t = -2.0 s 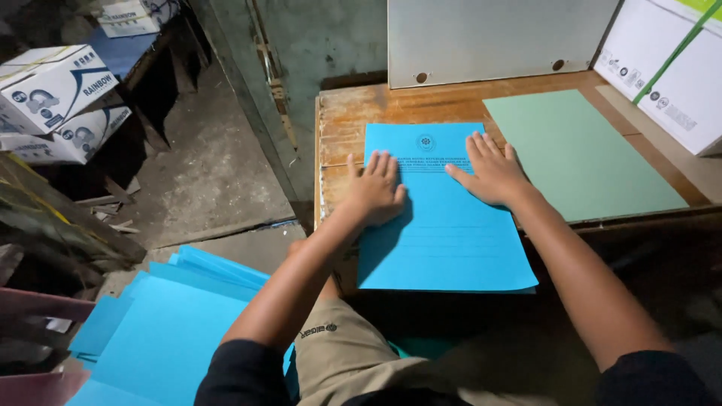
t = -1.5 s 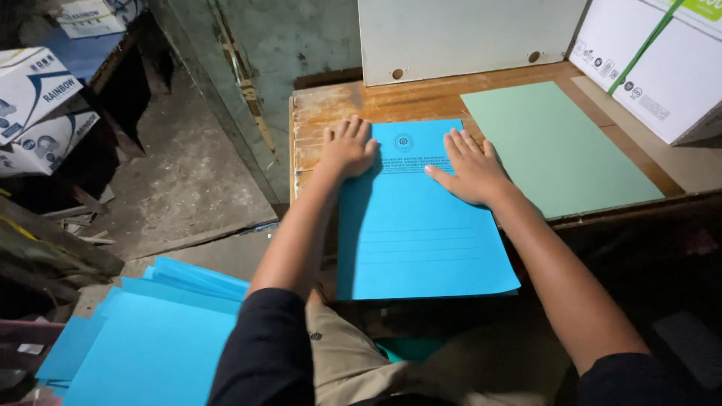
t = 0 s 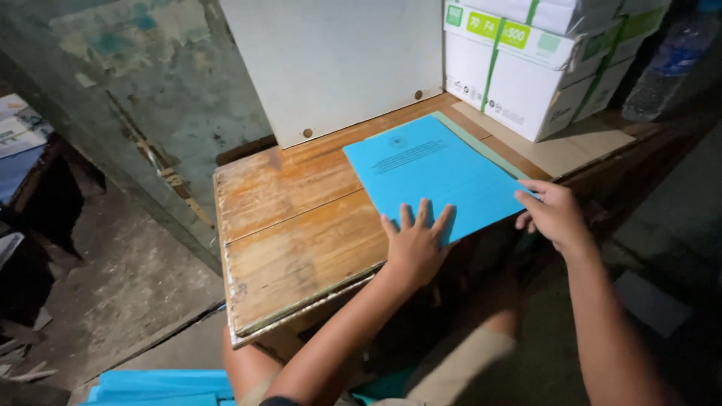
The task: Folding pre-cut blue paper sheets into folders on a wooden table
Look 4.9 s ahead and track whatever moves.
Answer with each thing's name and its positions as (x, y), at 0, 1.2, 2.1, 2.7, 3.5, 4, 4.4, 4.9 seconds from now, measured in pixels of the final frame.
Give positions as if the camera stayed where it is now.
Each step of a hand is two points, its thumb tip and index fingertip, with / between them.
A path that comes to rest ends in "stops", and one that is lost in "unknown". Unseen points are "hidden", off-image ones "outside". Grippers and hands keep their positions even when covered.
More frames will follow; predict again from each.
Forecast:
blue paper folder: (434, 175) (469, 145) stops
blue paper folder: (158, 395) (158, 395) outside outside (283, 249) (268, 267) (275, 267) (281, 266)
left hand: (456, 247)/(451, 207) (423, 220)/(409, 188) outside outside (361, 267)/(347, 225) (335, 311)/(334, 258) (376, 224)/(375, 209) (384, 185)/(375, 170)
right hand: (518, 193)/(520, 184) (442, 173)/(460, 156) outside/(213, 390) (146, 355)/(149, 346) (413, 220)/(422, 212) (383, 239)/(372, 233) (386, 233)/(377, 221) (372, 232)/(375, 228)

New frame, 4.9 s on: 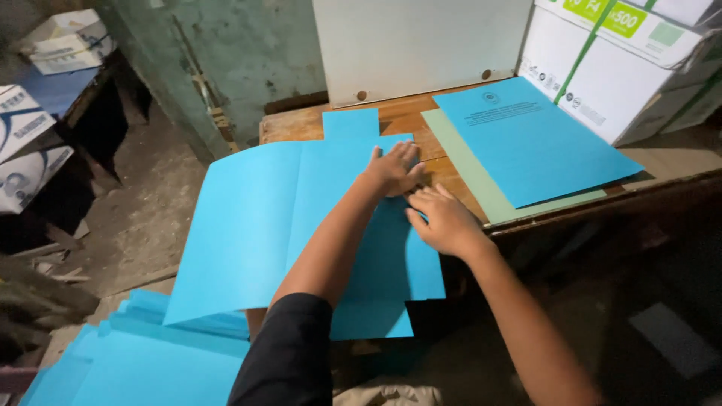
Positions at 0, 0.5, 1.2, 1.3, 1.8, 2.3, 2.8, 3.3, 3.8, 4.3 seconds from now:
blue paper folder: (307, 226) (305, 224) (293, 214) (293, 214) (291, 218) (291, 213) (285, 202) (283, 201) (288, 216) (289, 224)
left hand: (423, 165)/(416, 148) (399, 209)/(397, 183) (412, 241)/(411, 212) (409, 238)/(411, 213) (407, 239)/(410, 216) (330, 207)/(351, 191) (382, 281)/(370, 231) (364, 290)/(337, 242) (352, 297)/(361, 264) (401, 311)/(403, 273)
right hand: (404, 211)/(406, 208) (400, 205)/(400, 187) (390, 187)/(394, 174) (394, 209)/(404, 188) (425, 275)/(426, 239) (405, 254)/(429, 224) (370, 246)/(372, 220) (361, 256)/(369, 217) (391, 249)/(389, 232) (396, 236)/(389, 216)

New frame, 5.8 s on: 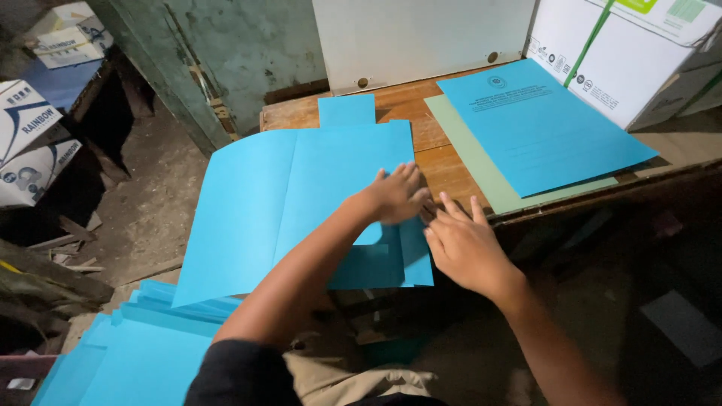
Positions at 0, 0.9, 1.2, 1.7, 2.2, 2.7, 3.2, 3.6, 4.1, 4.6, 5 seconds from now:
blue paper folder: (302, 212) (299, 211) (301, 214) (318, 237) (318, 254) (317, 252) (321, 255) (323, 253) (318, 252) (315, 252) (311, 255)
left hand: (431, 192)/(421, 172) (416, 226)/(410, 190) (417, 228)/(410, 194) (456, 252)/(443, 212) (358, 207)/(361, 161) (345, 208)/(316, 132) (362, 181)/(343, 144) (362, 183)/(347, 147) (359, 183)/(338, 143) (358, 182)/(338, 149) (356, 179)/(320, 152)
right hand: (425, 231)/(433, 247) (423, 182)/(411, 164) (407, 144)/(411, 132) (407, 140)/(411, 113) (368, 129)/(381, 144) (350, 123)/(358, 110) (359, 154)/(352, 153) (360, 154)/(361, 145) (353, 156)/(355, 141) (354, 157)/(348, 147) (380, 160)/(391, 140)

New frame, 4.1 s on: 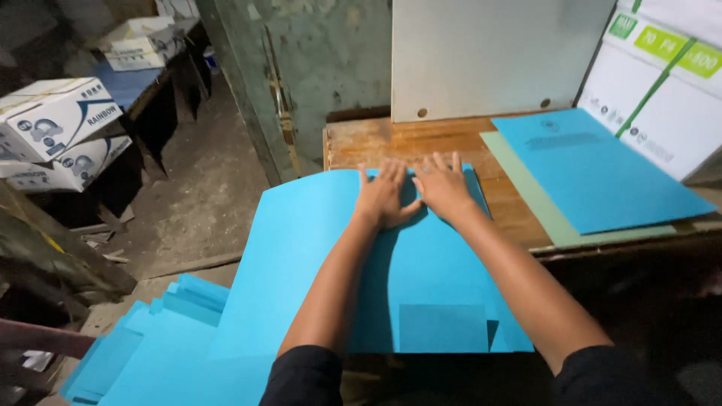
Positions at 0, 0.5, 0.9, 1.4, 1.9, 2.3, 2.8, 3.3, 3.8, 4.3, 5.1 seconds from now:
blue paper folder: (370, 265) (367, 264) (367, 267) (378, 266) (381, 257) (448, 245) (449, 255) (431, 249) (430, 252) (430, 252) (430, 243)
left hand: (423, 203)/(404, 165) (422, 202)/(402, 170) (423, 199)/(387, 171) (342, 196)/(298, 194) (176, 177)/(230, 193) (434, 270)/(435, 232) (445, 254)/(433, 220) (413, 249)/(383, 217) (399, 211)/(372, 186) (404, 222)/(381, 200) (411, 250)/(388, 216)
right hand: (413, 179)/(415, 165) (413, 180)/(406, 170) (441, 185)/(451, 168) (452, 200)/(466, 183) (451, 197)/(465, 181) (462, 194)/(467, 179) (432, 182)/(440, 158) (401, 204)/(409, 179) (396, 204)/(409, 180) (395, 203)/(409, 179) (404, 198)/(414, 173)

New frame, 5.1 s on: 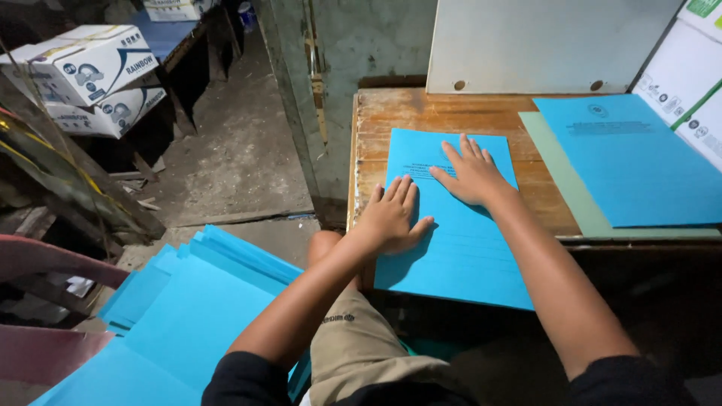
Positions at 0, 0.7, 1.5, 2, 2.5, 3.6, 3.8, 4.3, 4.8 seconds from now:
blue paper folder: (453, 215) (458, 164) (471, 181) (571, 178) (635, 157) (642, 159) stops
blue paper folder: (186, 336) (186, 336) (186, 336) (186, 336) (186, 336) (186, 336) (186, 336) (186, 336) (118, 370)
left hand: (433, 222)/(413, 187) (442, 231)/(423, 194) (435, 257)/(445, 216) (592, 266)/(576, 222) (656, 232)/(638, 200) (505, 236)/(493, 194) (418, 249)/(405, 205) (250, 306)/(230, 285) (243, 329)/(223, 321)
right hand: (432, 170)/(445, 146) (440, 185)/(449, 162) (540, 205)/(556, 189) (652, 207)/(660, 192) (692, 196)/(713, 205) (486, 183)/(485, 172) (393, 194)/(393, 189) (247, 290)/(249, 274) (257, 288)/(259, 282)

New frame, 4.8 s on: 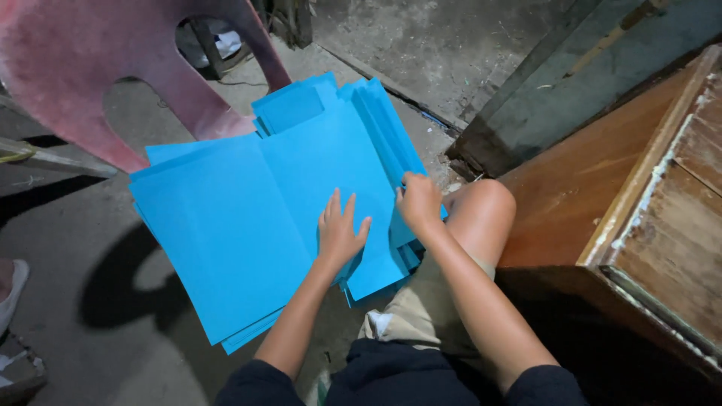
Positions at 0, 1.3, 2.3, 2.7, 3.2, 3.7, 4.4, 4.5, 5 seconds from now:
blue paper folder: (288, 209) outside outside (705, 258) (686, 241) (677, 239) outside outside outside
left hand: (368, 220)/(354, 198) outside outside outside outside outside outside outside outside
right hand: (399, 190)/(404, 186) outside outside outside outside outside outside outside outside

